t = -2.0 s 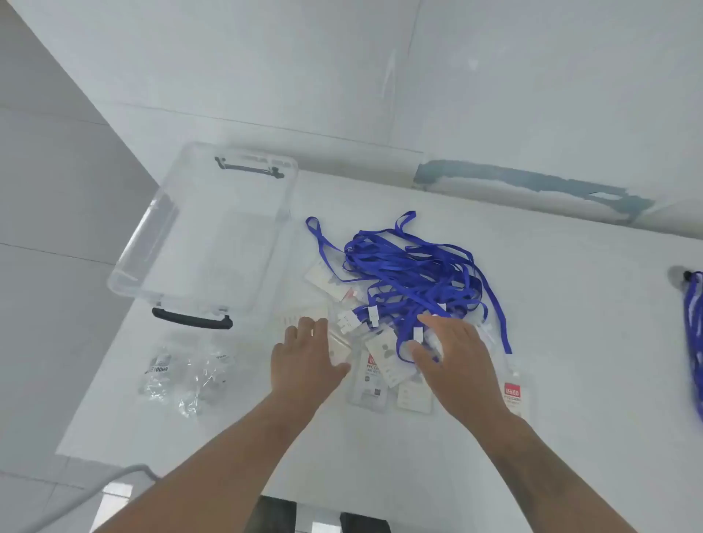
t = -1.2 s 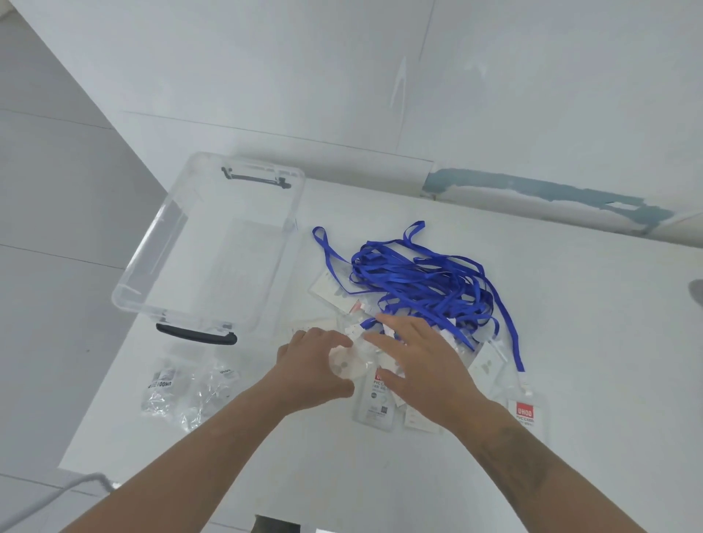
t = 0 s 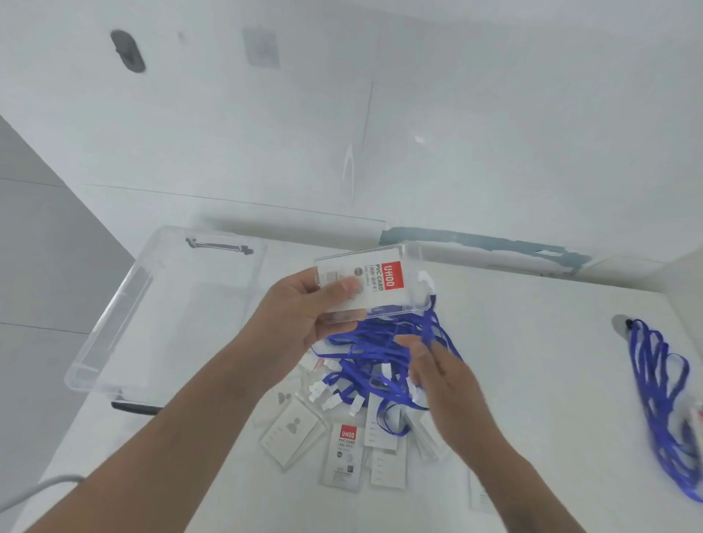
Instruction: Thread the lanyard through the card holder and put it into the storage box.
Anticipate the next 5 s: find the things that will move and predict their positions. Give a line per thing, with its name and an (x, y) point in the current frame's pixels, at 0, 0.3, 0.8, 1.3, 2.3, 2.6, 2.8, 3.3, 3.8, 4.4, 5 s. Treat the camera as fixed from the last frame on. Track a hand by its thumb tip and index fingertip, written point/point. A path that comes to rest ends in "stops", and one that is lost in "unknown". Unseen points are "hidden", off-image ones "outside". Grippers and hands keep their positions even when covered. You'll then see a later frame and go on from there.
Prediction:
clear card holder with red label and blue lanyard: (368, 282) (392, 318) (404, 369) (382, 351) (377, 362) (398, 409) (410, 425) (406, 399) (408, 403) (255, 375) (217, 297)
left hand: (357, 284)/(364, 278) (381, 313)/(383, 310) (395, 363)/(408, 364) (380, 344)/(371, 354) (369, 357)/(370, 365) (393, 401)/(394, 406) (397, 415)/(408, 414) (402, 398)/(407, 381) (408, 383)/(402, 382) (205, 345)/(213, 350) (180, 280)/(182, 273)
right hand: (416, 341)/(393, 344) (378, 360)/(381, 370) (426, 335)/(419, 332) (396, 364)/(388, 368) (399, 415)/(389, 405) (406, 395)/(411, 389) (410, 389)/(421, 384) (426, 376)/(418, 390) (414, 380)/(418, 371) (221, 342)/(232, 319) (227, 275)/(200, 279)

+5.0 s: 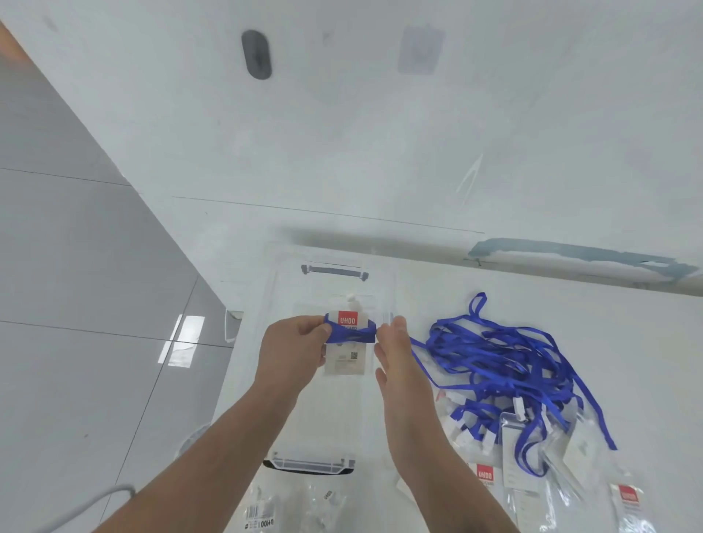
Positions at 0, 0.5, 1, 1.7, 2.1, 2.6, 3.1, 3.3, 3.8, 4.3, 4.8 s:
clear card holder with portrait card and blue lanyard: (520, 459) (520, 459) (520, 459) (520, 459) (520, 459) (520, 459) (520, 459) (520, 459) (520, 459) (539, 444) (569, 401)
left hand: (323, 325)/(336, 322) (314, 296)/(345, 330) (313, 280)/(339, 316) (313, 293)/(345, 319) (322, 290)/(345, 316) (349, 293)/(359, 299) (537, 383)/(537, 375) (549, 412)/(540, 398) (508, 424)/(499, 420) (567, 417)/(570, 416) (576, 402)/(564, 392)
right hand: (393, 326)/(367, 332) (362, 311)/(334, 319) (363, 300)/(337, 313) (366, 301)/(344, 320) (378, 300)/(360, 314) (488, 339)/(451, 330) outside/(693, 426) (686, 452)/(667, 440) (548, 439)/(533, 428) (563, 401)/(548, 396) (610, 400)/(598, 398)

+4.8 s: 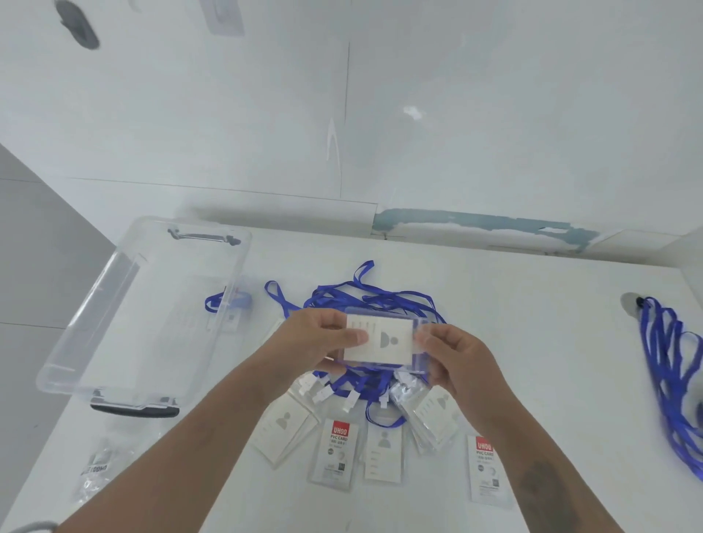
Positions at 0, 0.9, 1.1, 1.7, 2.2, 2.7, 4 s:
clear card holder with portrait card and blue lanyard: (381, 341) (392, 340) (397, 334) (366, 315) (367, 289) (375, 360) (332, 354)
left hand: (368, 336)/(368, 329) (371, 322)/(373, 326) (371, 320)/(379, 324) (347, 303)/(351, 300) (342, 288)/(347, 288) (351, 338)/(352, 338) (316, 324)/(322, 321)
right hand: (418, 337)/(410, 337) (398, 308)/(396, 314) (411, 300)/(402, 297) (379, 320)/(366, 319) (382, 328)/(381, 357) (380, 328)/(386, 323) (322, 321)/(331, 304)

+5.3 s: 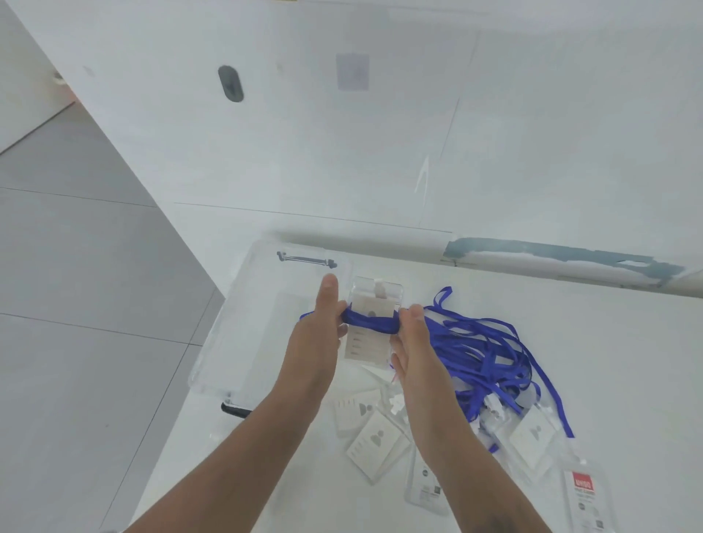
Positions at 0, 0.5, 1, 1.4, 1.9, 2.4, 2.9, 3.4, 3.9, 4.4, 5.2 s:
clear card holder with portrait card and blue lanyard: (371, 323) (279, 322) (291, 338) (301, 349) (302, 351) (305, 351) (308, 357) stops
clear card holder with red label and blue lanyard: (427, 484) (427, 484) (427, 484) (427, 484) (427, 484) (427, 484) (427, 484) (427, 484) (427, 484) (427, 484) (448, 441)
left hand: (331, 278)/(360, 307) (229, 268)/(268, 301) (257, 288)/(275, 316) (274, 300)/(284, 324) (276, 302)/(284, 328) (284, 302)/(294, 328) (274, 297)/(280, 307) (283, 296)/(298, 299) (336, 318)/(351, 324) (422, 421)/(426, 424) (461, 421)/(468, 420)
right hand: (408, 309)/(383, 306) (296, 293)/(289, 302) (307, 306)/(286, 316) (315, 312)/(309, 330) (317, 308)/(316, 331) (309, 291)/(293, 304) (390, 335)/(365, 339) (468, 365)/(444, 366) (528, 385)/(502, 385) (469, 443)/(462, 452) (462, 427)/(459, 416)

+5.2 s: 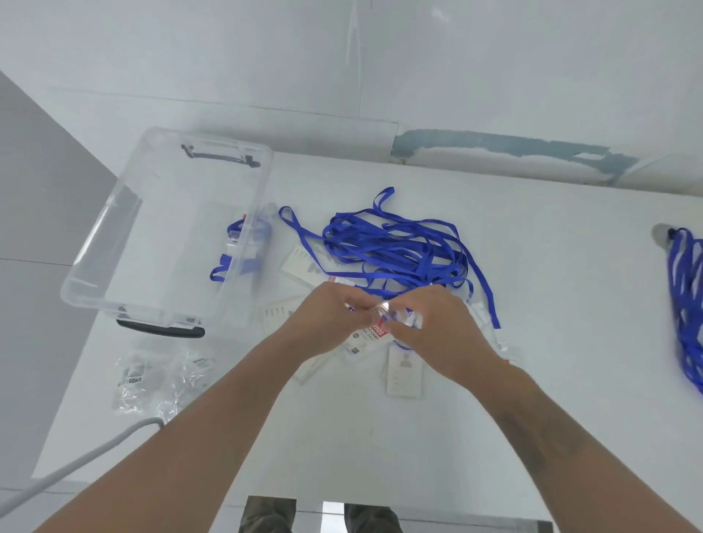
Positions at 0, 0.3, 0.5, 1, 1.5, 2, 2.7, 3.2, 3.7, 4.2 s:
clear card holder with red label and blue lanyard: (370, 334) (392, 252) (393, 220) (429, 153) (444, 196) (412, 162) (424, 195) (405, 200) (423, 260) (413, 235)
left hand: (381, 313)/(389, 312) (369, 252)/(374, 247) (368, 217)/(379, 214) (405, 154)/(410, 147) (408, 185)/(418, 180) (387, 157)/(387, 154) (403, 197)/(408, 198) (376, 195)/(375, 195) (390, 248)/(393, 247) (396, 242)/(400, 242)
right hand: (384, 320)/(382, 309) (431, 244)/(420, 253) (462, 233)/(433, 225) (410, 205)/(406, 235) (469, 129)/(465, 128) (413, 215)/(407, 236) (436, 246)/(424, 256) (435, 252)/(425, 258) (461, 199)/(441, 189) (433, 218)/(407, 212)

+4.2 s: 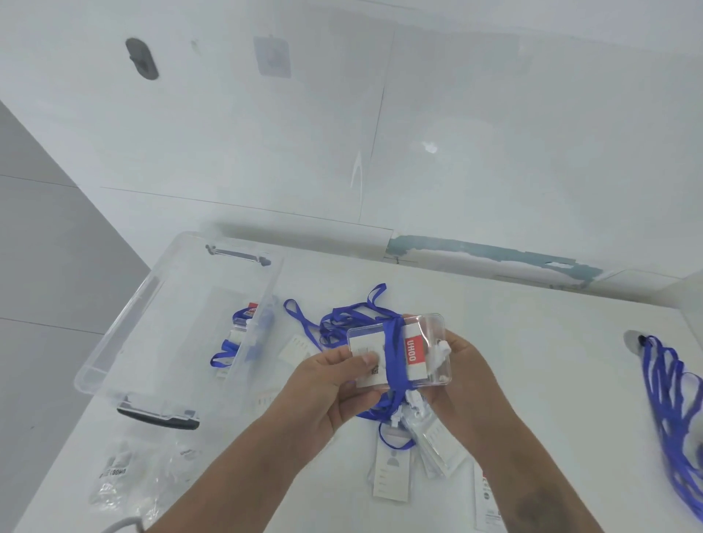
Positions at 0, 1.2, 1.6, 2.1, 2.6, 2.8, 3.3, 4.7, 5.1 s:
clear card holder with red label and blue lanyard: (398, 354) (431, 354) (349, 356) (199, 330) (169, 333) (186, 349) (194, 371) (201, 374) (201, 374)
left hand: (382, 363)/(385, 362) (406, 334)/(407, 334) (332, 334)/(335, 335) (196, 310)/(198, 315) (163, 321)/(166, 322) (181, 311)/(188, 342) (196, 318)/(203, 356) (204, 330)/(209, 354) (184, 283)/(193, 301)
right hand: (415, 338)/(393, 332) (466, 336)/(442, 337) (389, 334)/(363, 345) (233, 317)/(209, 321) (199, 309)/(170, 326) (215, 311)/(189, 331) (228, 321)/(206, 343) (211, 300)/(218, 335) (261, 318)/(242, 316)

